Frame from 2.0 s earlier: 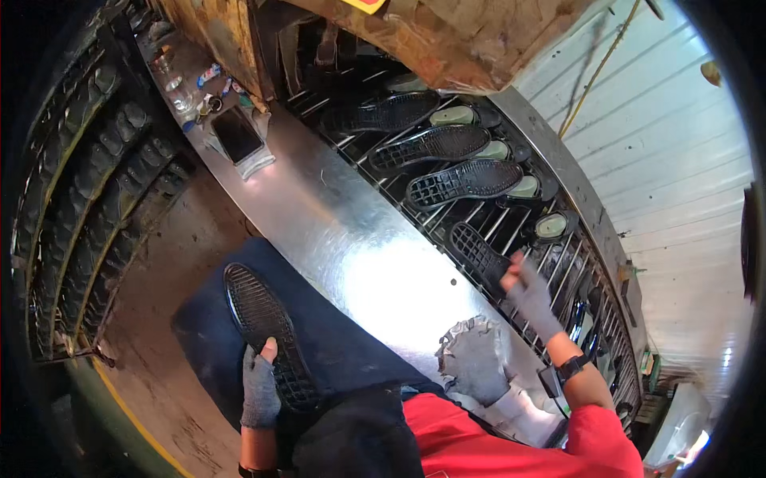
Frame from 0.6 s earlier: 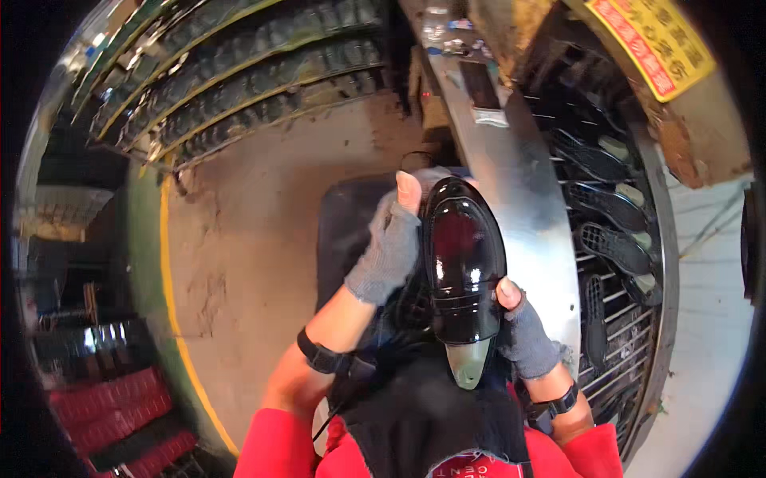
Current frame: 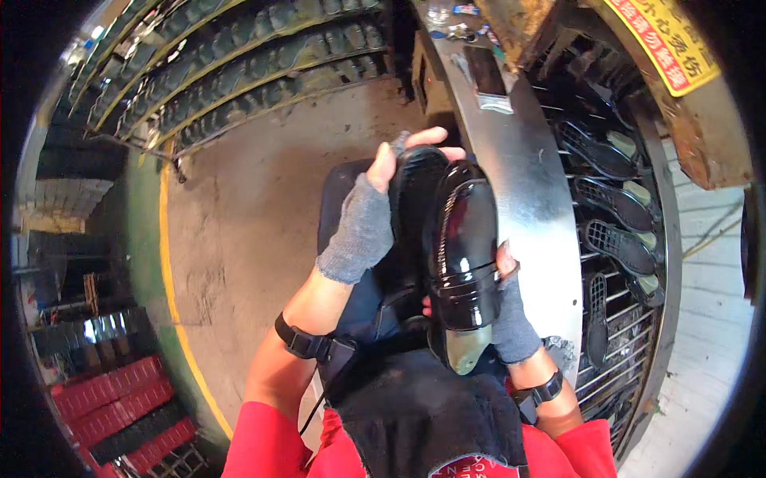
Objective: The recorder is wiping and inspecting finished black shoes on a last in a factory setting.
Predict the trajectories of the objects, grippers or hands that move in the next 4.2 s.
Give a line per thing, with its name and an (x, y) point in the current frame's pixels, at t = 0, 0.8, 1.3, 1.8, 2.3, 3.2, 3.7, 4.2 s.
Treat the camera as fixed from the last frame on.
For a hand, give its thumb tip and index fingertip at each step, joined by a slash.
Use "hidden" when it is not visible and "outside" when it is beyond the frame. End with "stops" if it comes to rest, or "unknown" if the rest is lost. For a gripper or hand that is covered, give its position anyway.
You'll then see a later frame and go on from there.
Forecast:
black rubber sole: (413, 221) (423, 203) (391, 233) (467, 246) (449, 252) (439, 358) (433, 337) (465, 213)
glossy black shoe on a last: (463, 263) (455, 276) (398, 289) (499, 269) (487, 259) (480, 363) (482, 340) (436, 212)
left hand: (385, 142)/(438, 132) (460, 266)/(454, 167) (404, 324)/(385, 195) (442, 291)/(463, 185) (447, 233)/(453, 212) (429, 265)/(444, 308) (421, 244)/(435, 277) (393, 181)/(409, 186)
right hand: (507, 243)/(449, 251) (496, 255)/(443, 253) (456, 279)/(429, 278) (547, 246)/(530, 211) (465, 293)/(477, 223) (452, 394)/(469, 309) (434, 380)/(442, 285) (401, 394)/(408, 323)

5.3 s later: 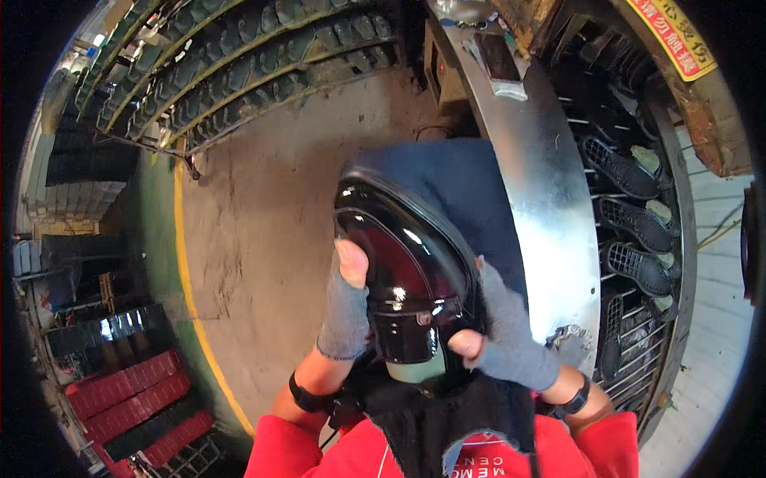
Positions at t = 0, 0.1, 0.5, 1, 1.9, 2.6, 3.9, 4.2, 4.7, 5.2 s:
black rubber sole: (455, 245) (466, 244) (465, 219) (437, 291) hidden hidden hidden hidden hidden hidden
glossy black shoe on a last: (405, 275) (415, 278) (427, 278) (471, 275) (644, 382) hidden hidden hidden hidden hidden
black rubber sole: (612, 335) (612, 335) (612, 335) (612, 335) (612, 335) (516, 267) (473, 281) (473, 281) (456, 262) (423, 252)
glossy black shoe on a last: (662, 305) (662, 305) (662, 305) (662, 305) (662, 305) (662, 305) (592, 292) (470, 305) (543, 283) (464, 280)
left hand: (323, 242)/(399, 222) (333, 243)/(407, 220) (387, 265)/(384, 209) (437, 157)/(461, 165) (438, 241)/(448, 241) (501, 248)/(504, 246) (517, 215)/(507, 169) (407, 191)/(471, 177) (478, 190)/(482, 176) (403, 161)/(468, 152)
right hand: (440, 334)/(461, 241) (442, 325)/(472, 205) (448, 278)/(456, 205) (493, 273)/(451, 279) (642, 381)/(648, 384) (599, 321)/(623, 285) (601, 331)/(581, 293) (527, 287)/(483, 276) (583, 284)/(527, 271) (508, 262)/(462, 253)

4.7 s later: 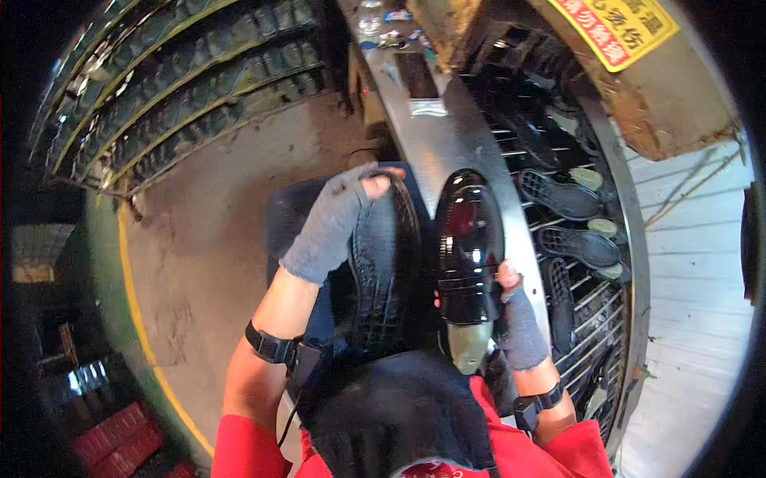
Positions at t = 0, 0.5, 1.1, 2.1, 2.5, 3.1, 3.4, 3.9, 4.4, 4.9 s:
black rubber sole: (383, 263) (344, 254) (362, 220) (410, 248) (393, 252) (387, 338) (395, 364) (391, 362) (404, 205) (380, 231)
glossy black shoe on a last: (468, 265) (393, 272) (391, 282) (448, 269) (426, 256) (429, 331) (434, 358) (431, 352) (370, 213) (339, 268)
left hand: (391, 189)/(396, 178) (311, 168)/(374, 155) (393, 288)/(377, 172) (381, 319)/(390, 210) (381, 246)/(387, 223) (376, 318)/(392, 295) (370, 282)/(391, 316) (367, 277)/(383, 303) (309, 186)/(350, 191) (267, 243)/(330, 221)
right hand: (511, 259)/(456, 261) (430, 252)/(387, 253) (433, 259)/(392, 262) (483, 242)/(467, 208) (414, 301)/(411, 231) (410, 383)/(412, 285) (420, 403)/(416, 314) (407, 388)/(406, 308) (356, 427)/(347, 341) (360, 293)/(396, 203)

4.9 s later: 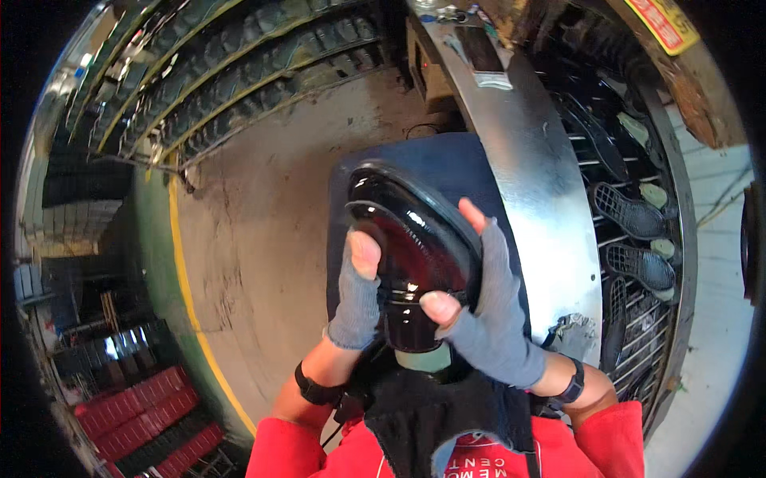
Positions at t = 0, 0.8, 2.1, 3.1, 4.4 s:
black rubber sole: (455, 227) (415, 283) hidden hidden hidden
glossy black shoe on a last: (410, 265) (465, 267) (646, 381) (646, 381) hidden
black rubber sole: (615, 323) (615, 323) (615, 323) (586, 261) (492, 233)
glossy black shoe on a last: (664, 293) (664, 293) (664, 293) (664, 293) (655, 328)
black rubber sole: (639, 266) (639, 266) (639, 266) (624, 305) (609, 335)
left hand: (337, 239)/(403, 213) (391, 133)/(431, 119) (438, 234)/(445, 232) (477, 261)/(474, 210) (419, 242)/(413, 225)
right hand: (434, 298)/(478, 204) (475, 209)/(423, 218) (620, 358)/(643, 343) (603, 335)/(611, 317) (664, 320)/(658, 313)

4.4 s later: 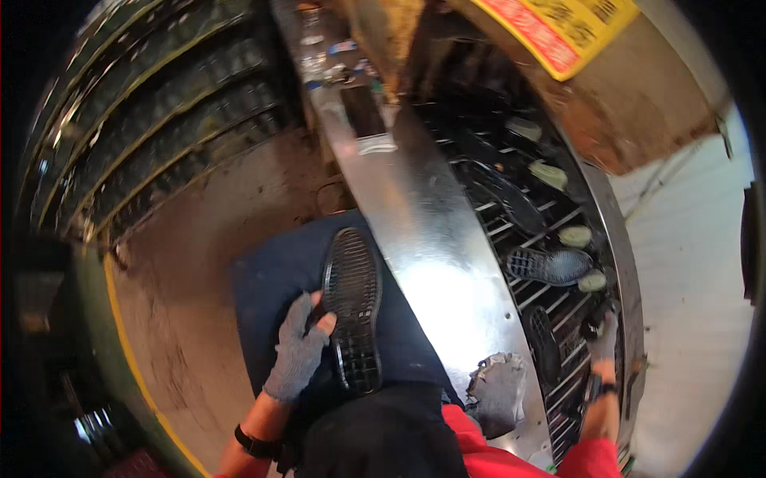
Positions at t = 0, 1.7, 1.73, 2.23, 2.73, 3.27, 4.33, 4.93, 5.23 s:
black rubber sole: (354, 308) (302, 316) (302, 316) (316, 290) (264, 319) (356, 306) (372, 404) (372, 404) (367, 369)
glossy black shoe on a last: (597, 323) (337, 335) (339, 336) (311, 366) (252, 386) (363, 327) (336, 421) (287, 431) (229, 403)
left hand: (316, 312)/(311, 296) (240, 256)/(304, 230) (240, 256)/(305, 231) (321, 372)/(305, 277) (251, 433)/(191, 321) (330, 306)/(339, 261) (308, 361)/(337, 373) (301, 361)/(325, 362) (257, 342)/(282, 320)
right hand: (605, 313)/(598, 307) (372, 320)/(339, 336) (374, 317)/(341, 334) (366, 349)/(336, 343) (358, 363)/(343, 355) (381, 349)/(368, 284) (382, 454)/(368, 367) (352, 454)/(339, 368) (354, 297)/(314, 306)

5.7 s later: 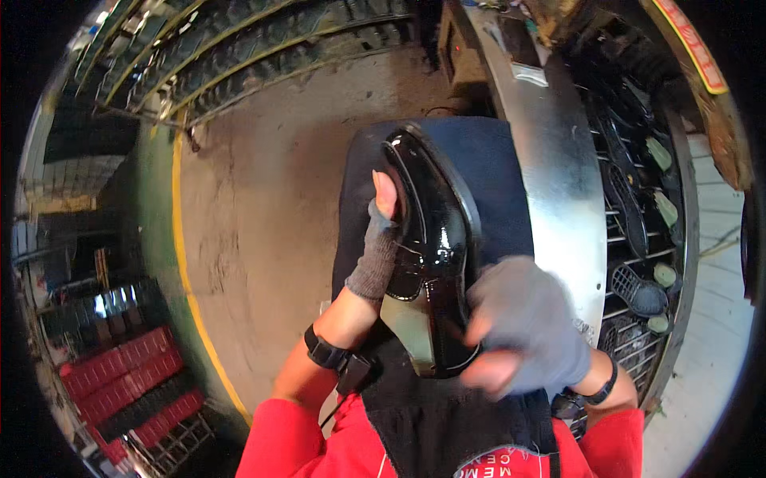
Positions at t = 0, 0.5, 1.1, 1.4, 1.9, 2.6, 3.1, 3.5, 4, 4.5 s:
black rubber sole: (467, 221) (486, 218) (496, 175) (447, 257) (436, 256) hidden hidden hidden hidden hidden
glossy black shoe on a last: (429, 251) (586, 233) (623, 164) (485, 260) (436, 221) (637, 394) (651, 407) (651, 407) (651, 407) hidden
black rubber sole: (608, 341) (608, 341) (608, 341) (608, 341) (608, 341) (608, 341) (654, 361) (535, 273) (481, 214) (440, 212)
black rubber sole: (639, 290) (639, 290) (639, 290) (639, 290) (639, 290) (639, 290) (639, 290) (639, 290) (598, 284) (560, 263)
glossy black shoe on a last: (658, 324) (658, 324) (658, 324) (658, 324) (658, 324) (658, 324) (658, 324) (658, 324) (658, 324) (648, 344)
left hand: (366, 174)/(438, 183) (372, 194)/(456, 192) (428, 222)/(412, 176) (462, 94)/(497, 113) (455, 202)/(437, 150) (450, 219)/(458, 214) (484, 214)/(486, 219) (531, 255)/(533, 238) (478, 242)/(491, 211) (440, 212)/(432, 189)
right hand: (453, 361)/(459, 322) (479, 279)/(496, 200) (491, 258)/(486, 158) (510, 193)/(457, 198) (496, 266)/(469, 259) (636, 387)/(641, 392) (598, 357)/(619, 340) (590, 326)/(617, 275) (591, 267)/(595, 243) (651, 333)/(650, 341)

